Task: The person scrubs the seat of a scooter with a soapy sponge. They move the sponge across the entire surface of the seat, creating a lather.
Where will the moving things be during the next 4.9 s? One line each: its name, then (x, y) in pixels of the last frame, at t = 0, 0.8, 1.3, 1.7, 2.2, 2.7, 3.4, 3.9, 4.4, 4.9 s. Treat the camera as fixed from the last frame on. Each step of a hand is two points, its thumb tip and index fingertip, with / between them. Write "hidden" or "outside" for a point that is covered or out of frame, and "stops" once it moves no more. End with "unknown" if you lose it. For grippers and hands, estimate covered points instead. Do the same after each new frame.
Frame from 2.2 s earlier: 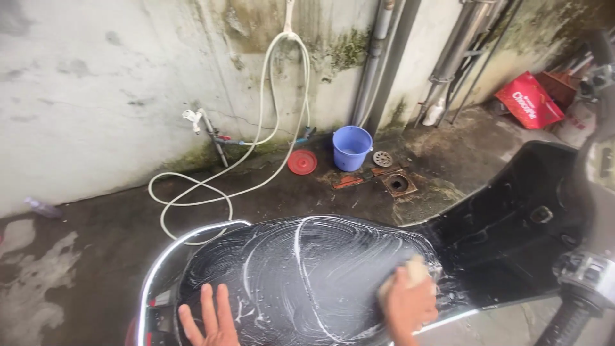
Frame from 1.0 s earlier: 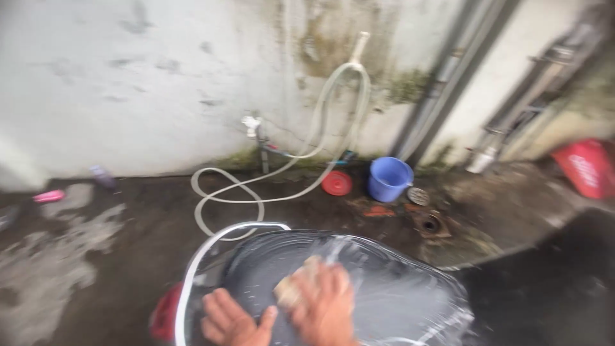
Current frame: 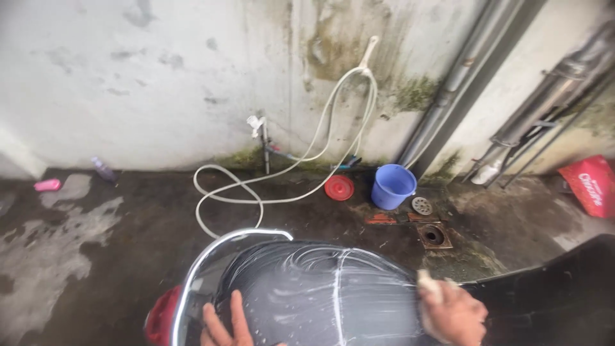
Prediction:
beige soapy sponge cloth: (434, 302) (376, 261) outside outside (244, 285) (292, 331) outside outside (401, 336) (293, 255)
left hand: (270, 334)/(232, 293) (213, 323)/(225, 293) outside/(230, 299) outside/(231, 297) (201, 319)/(196, 299) (193, 322)/(199, 312) (209, 321)/(202, 304) (285, 330)/(232, 293) (288, 331)/(236, 292) (274, 345)/(235, 294)
right hand: (418, 289)/(429, 284) (356, 253)/(365, 248) (355, 333)/(374, 302) outside (220, 304)/(229, 272) outside/(278, 322) outside outside/(384, 342) (381, 337)/(417, 326) (268, 259)/(280, 240)

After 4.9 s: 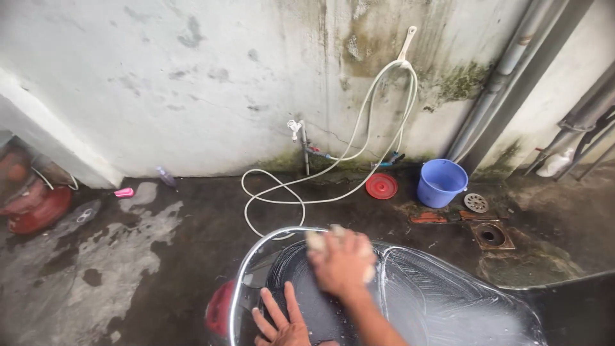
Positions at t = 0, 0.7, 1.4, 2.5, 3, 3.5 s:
beige soapy sponge cloth: (338, 252) (460, 298) outside (443, 328) outside outside
left hand: (323, 337)/(285, 287) (335, 342)/(285, 286) outside/(285, 288) (288, 301)/(282, 285) (245, 292)/(257, 282) (332, 312)/(285, 286)
right hand: (314, 255)/(325, 238) (445, 298)/(461, 288) outside (422, 328)/(419, 311) outside outside

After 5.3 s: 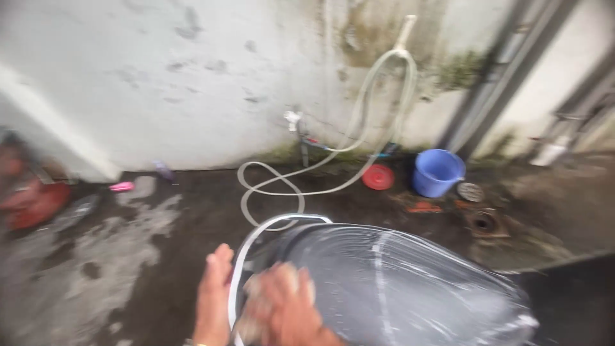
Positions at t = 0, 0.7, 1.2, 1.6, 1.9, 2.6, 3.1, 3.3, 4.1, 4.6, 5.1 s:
beige soapy sponge cloth: (266, 303) (441, 280) (500, 292) outside (416, 345) (361, 340) (303, 241) (293, 296) (334, 220) (432, 258) (507, 295)
left hand: (218, 259)/(232, 250) (331, 286)/(301, 258) (334, 315)/(300, 259) (337, 320)/(305, 260) (337, 315)/(305, 260) (286, 281)/(267, 267) (238, 267)/(264, 266) (249, 260)/(253, 271) (332, 309)/(280, 256) (336, 306)/(281, 253) (335, 305)/(282, 254)
right hand: (260, 324)/(252, 294) (419, 272)/(432, 262) (487, 277)/(501, 276) (540, 319)/(535, 316) (412, 339)/(418, 330) (333, 345)/(343, 342) (280, 254)/(290, 233) (290, 305)/(286, 286) (320, 223)/(332, 217) (415, 260)/(434, 243) (492, 286)/(509, 280)

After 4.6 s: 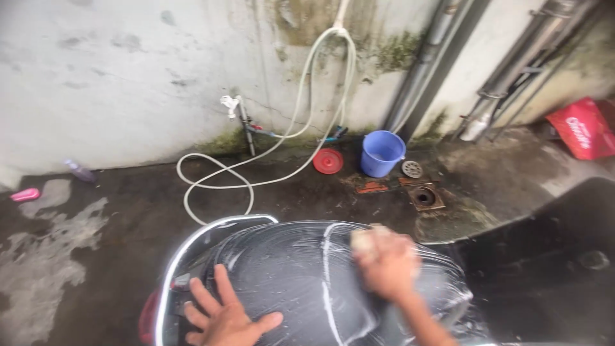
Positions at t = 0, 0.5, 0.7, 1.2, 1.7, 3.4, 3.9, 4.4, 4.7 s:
beige soapy sponge cloth: (377, 250) (445, 276) (427, 297) (363, 290) outside (238, 304) (241, 264) (223, 225) (169, 268)
left hand: (281, 318)/(214, 267) (280, 316)/(216, 268) (283, 317)/(219, 268) (282, 318)/(217, 269) (257, 305)/(217, 272) (213, 318)/(210, 292) (261, 293)/(269, 251) (237, 213)/(241, 213) (179, 246)/(182, 247)
right hand: (361, 254)/(378, 233) (432, 269)/(446, 260) (411, 312)/(419, 285) (348, 293)/(364, 274) outside/(331, 334) (246, 337)/(263, 307) unknown

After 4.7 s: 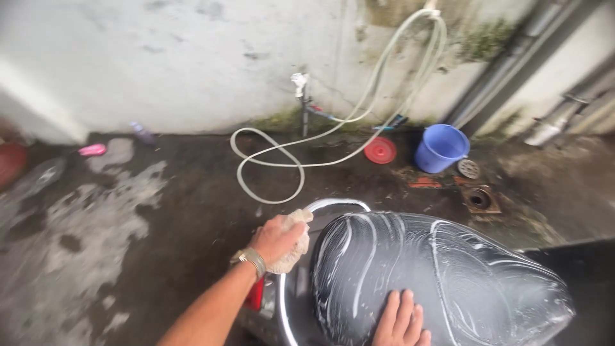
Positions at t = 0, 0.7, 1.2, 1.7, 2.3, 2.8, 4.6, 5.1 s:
beige soapy sponge cloth: (288, 242) outside (355, 335) (381, 238) (376, 308) (343, 285) (339, 233) (345, 309)
left hand: (304, 223)/(294, 223) outside (372, 316)/(325, 325) (408, 235)/(376, 208) (401, 319)/(372, 277) (361, 288)/(333, 249) (362, 210)/(347, 209) (360, 312)/(336, 271)
right hand: (352, 334)/(397, 294) outside/(418, 297) unknown

